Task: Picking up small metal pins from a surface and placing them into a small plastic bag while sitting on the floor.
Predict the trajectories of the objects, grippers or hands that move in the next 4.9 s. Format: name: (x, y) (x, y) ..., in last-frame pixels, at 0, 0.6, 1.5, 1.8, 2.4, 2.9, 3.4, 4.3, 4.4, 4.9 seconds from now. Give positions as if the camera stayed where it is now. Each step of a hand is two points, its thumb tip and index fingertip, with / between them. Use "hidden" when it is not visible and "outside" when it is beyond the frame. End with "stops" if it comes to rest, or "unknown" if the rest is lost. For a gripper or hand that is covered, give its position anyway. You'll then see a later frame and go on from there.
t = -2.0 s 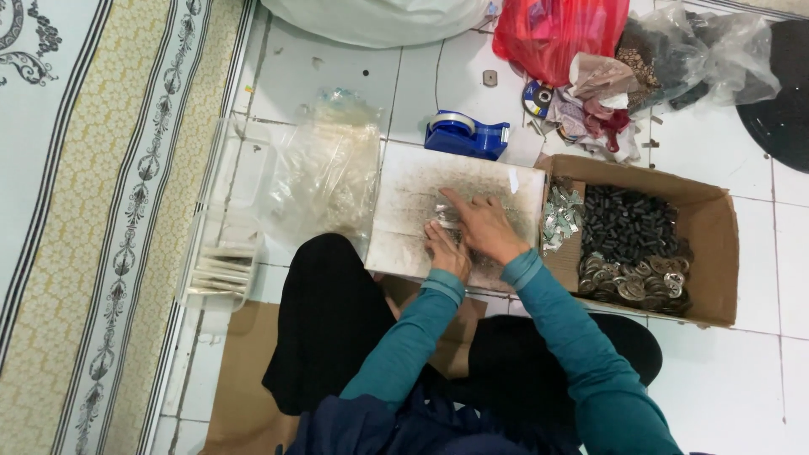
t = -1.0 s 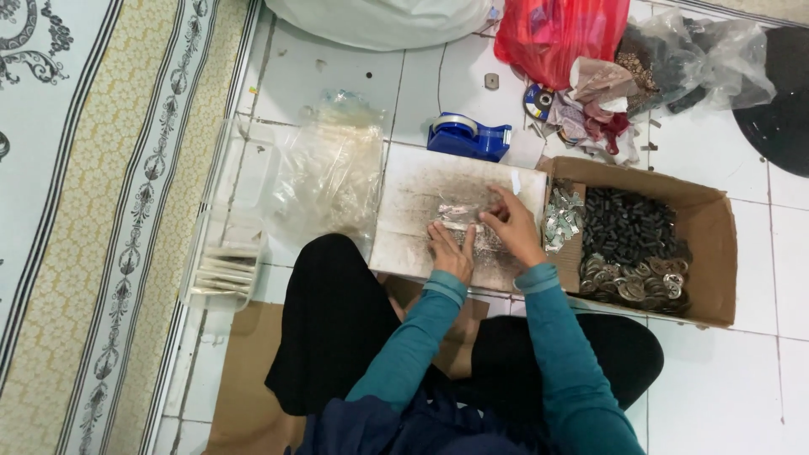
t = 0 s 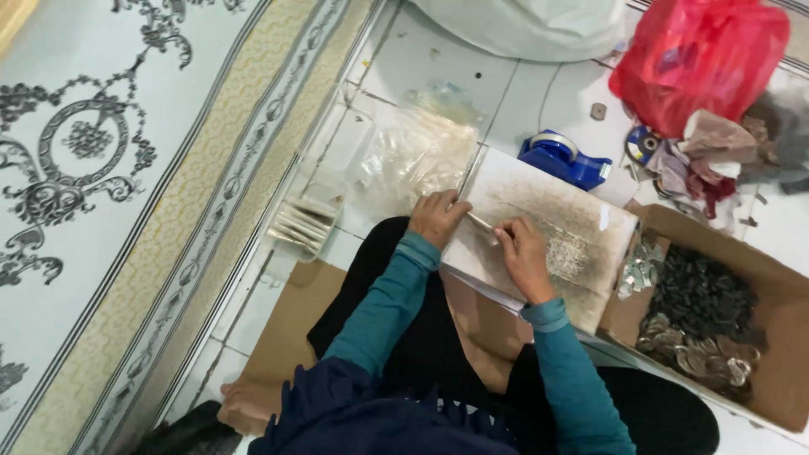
small plastic-wrapped packet of metal pieces: (480, 222) (311, 189) hidden hidden hidden hidden hidden hidden hidden hidden
left hand: (464, 204)/(467, 205) (293, 176)/(294, 179) (310, 205)/(317, 194) (396, 214)/(407, 205) (554, 280)/(572, 280) (613, 292)/(615, 291) (614, 296)/(605, 293) (616, 298)/(611, 298) (620, 298)/(623, 301) (621, 289)/(620, 280)
right hand: (495, 229)/(496, 232) (324, 188)/(327, 189) (351, 216)/(351, 207) (381, 256)/(379, 242) (621, 331)/(619, 319) (619, 321)/(617, 310) (608, 309)/(607, 310) (603, 311)/(602, 311) (603, 309)/(603, 309) (643, 311)/(643, 305)

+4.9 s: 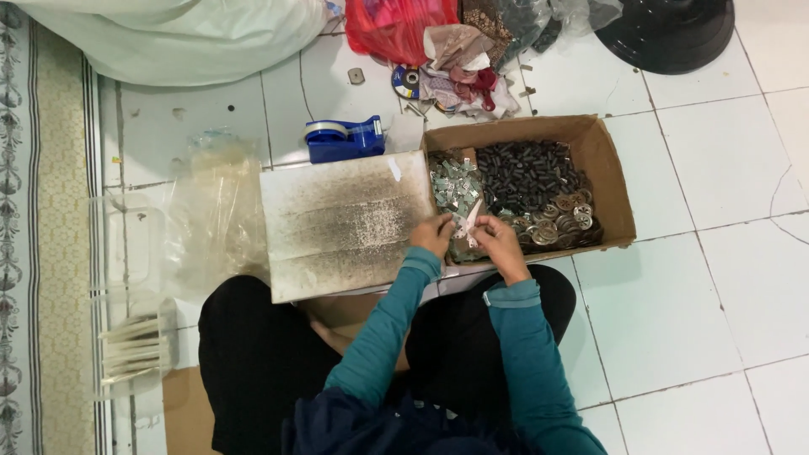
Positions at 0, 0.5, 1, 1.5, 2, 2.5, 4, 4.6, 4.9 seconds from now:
flat silver metal blade: (453, 224) (453, 230) (450, 243) (450, 242) (386, 220) (349, 206) stops
flat silver metal blade: (471, 221) (468, 232) (462, 235) (462, 232) (409, 218) (360, 211) (354, 204) stops
left hand: (450, 222)/(450, 214) (456, 227)/(452, 226) (457, 233)/(456, 226) (452, 232)/(456, 224) (394, 220)/(391, 207) (349, 203)/(346, 193) (459, 224)/(456, 224) (457, 221)/(454, 221) (458, 217)/(456, 222)
right hand: (473, 231)/(473, 225) (467, 234)/(466, 233) (466, 238)/(466, 235) (467, 232)/(469, 229) (414, 221)/(415, 214) (363, 204)/(362, 199) (465, 220)/(461, 226) (465, 209)/(466, 208) (475, 192)/(480, 188)

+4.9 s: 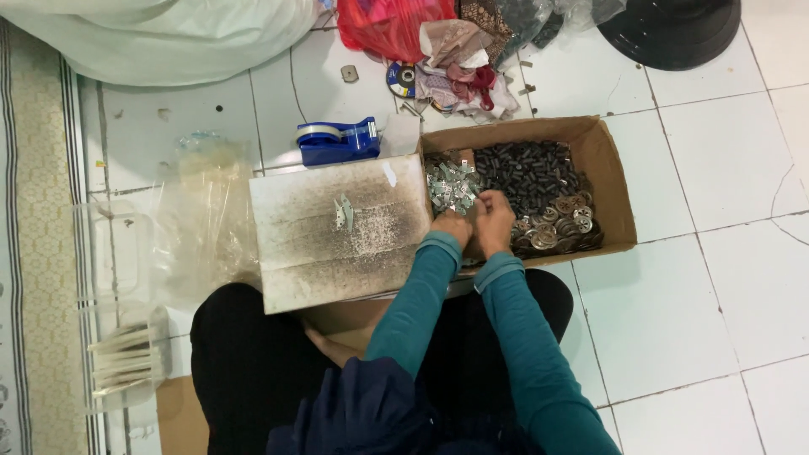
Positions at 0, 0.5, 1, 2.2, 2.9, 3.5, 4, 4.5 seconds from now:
flat silver metal blade: hidden (370, 233) (349, 245) (341, 243) stops
flat silver metal blade: (479, 206) (428, 226) (359, 244) (352, 242) stops
left hand: (458, 224)/(455, 229) (369, 241)/(363, 234) (344, 254)/(335, 247) (454, 244)/(452, 248) (457, 239)/(452, 237) (457, 237)/(453, 233) (458, 238)/(455, 234) (446, 232)/(448, 221)
right hand: (475, 201)/(481, 197) (420, 222)/(426, 216) (356, 250)/(359, 242) (474, 249)/(472, 250) (471, 240)/(468, 250) (470, 251)/(470, 250) (470, 244)/(469, 248) (474, 235)/(473, 229)

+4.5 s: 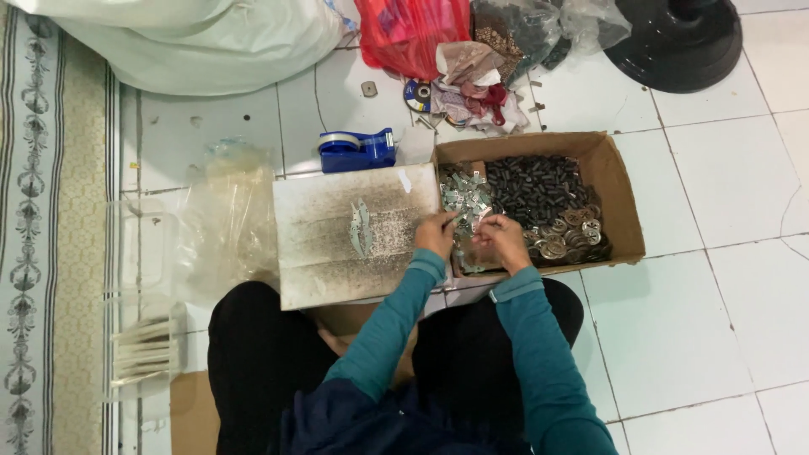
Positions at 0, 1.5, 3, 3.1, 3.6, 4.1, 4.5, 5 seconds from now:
flat silver metal blade: (455, 225) (352, 249) hidden hidden hidden hidden hidden hidden
flat silver metal blade: (477, 226) (364, 257) hidden hidden hidden hidden hidden hidden
left hand: (453, 225)/(455, 214) (353, 253)/(349, 246) (460, 220)/(463, 219) (461, 220)/(463, 218) (458, 222)/(463, 218) (459, 217)/(461, 205) (462, 219)/(463, 208) (464, 229)/(457, 230)
right hand: (480, 229)/(478, 223) (376, 264)/(379, 257) (465, 240)/(463, 240) (465, 241)/(461, 240) (463, 238)/(466, 239) (461, 236)/(461, 237) (485, 233)/(481, 230) (482, 236)/(477, 232)

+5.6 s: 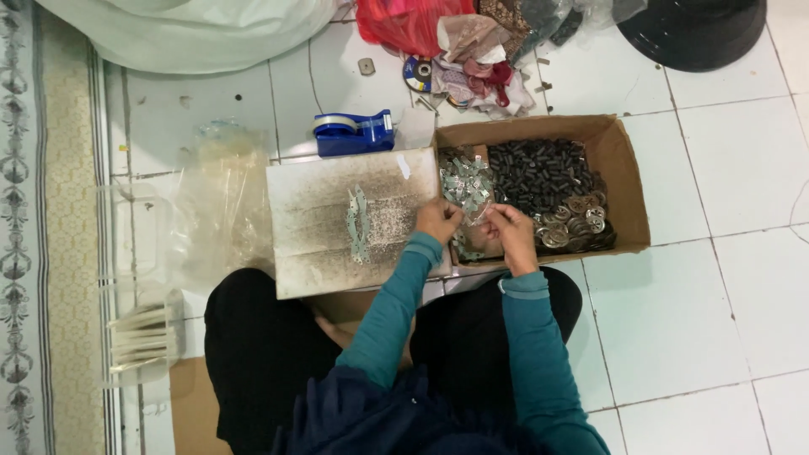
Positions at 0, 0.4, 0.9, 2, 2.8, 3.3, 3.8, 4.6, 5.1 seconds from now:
flat silver metal blade: (458, 227) (358, 264) (357, 263) (357, 260) (357, 260) (357, 260) (357, 260) (357, 260) hidden
flat silver metal blade: (482, 219) (388, 261) (365, 266) (366, 263) (366, 263) (366, 263) (366, 263) (366, 263) hidden
flat silver metal blade: hidden hidden hidden hidden hidden hidden (471, 211) (456, 230) (402, 224)
flat silver metal blade: hidden hidden hidden hidden hidden hidden (486, 209) (467, 240) (437, 231)
left hand: (458, 213)/(454, 216) (358, 275)/(353, 278) (347, 278)/(342, 284) (463, 224)/(460, 228) (463, 224)/(460, 224) (464, 226)/(458, 230) (467, 219)/(470, 211) (457, 231)/(459, 224) (398, 234)/(399, 227)
right hand: (488, 213)/(487, 209) (386, 258)/(386, 252) (363, 267)/(363, 262) (478, 235)/(476, 235) (477, 228)/(475, 226) (478, 223)/(474, 219) (484, 213)/(484, 210) (471, 235)/(469, 234) (439, 236)/(442, 221)

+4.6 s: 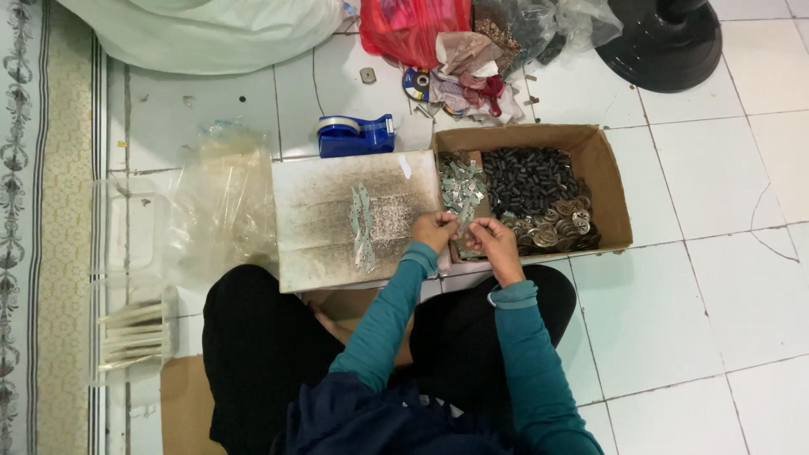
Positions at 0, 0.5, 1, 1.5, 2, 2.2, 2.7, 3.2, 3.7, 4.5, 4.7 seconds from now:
flat silver metal blade: (455, 225) (404, 218) (365, 219) (360, 224) (355, 223) hidden hidden hidden hidden hidden hidden
flat silver metal blade: (468, 230) (441, 220) (465, 213) (371, 224) (365, 220) hidden hidden hidden hidden hidden hidden
small clear plastic bag: hidden hidden hidden hidden hidden hidden hidden (219, 247) (256, 255) (355, 267) (346, 282)
small clear plastic bag: hidden hidden hidden hidden hidden hidden hidden hidden (253, 258) (287, 276) (244, 277)
left hand: (456, 226)/(457, 220) (401, 227)/(401, 221) (362, 228)/(361, 224) (356, 233)/(356, 229) (349, 233)/(348, 229) (312, 228)/(311, 224) (203, 252)/(187, 240) (199, 238)/(201, 242) (228, 272)/(224, 266) (267, 252)/(256, 239) (349, 288)/(326, 264)
right hand: (472, 225)/(469, 225) (443, 225)/(445, 211) (464, 224)/(478, 202) (371, 235)/(380, 209) (365, 229)/(372, 209) (338, 224)/(334, 211) (216, 259)/(199, 244) (230, 248)/(218, 236) (279, 245)/(281, 237) (356, 254)/(362, 255) (338, 266)/(345, 269)

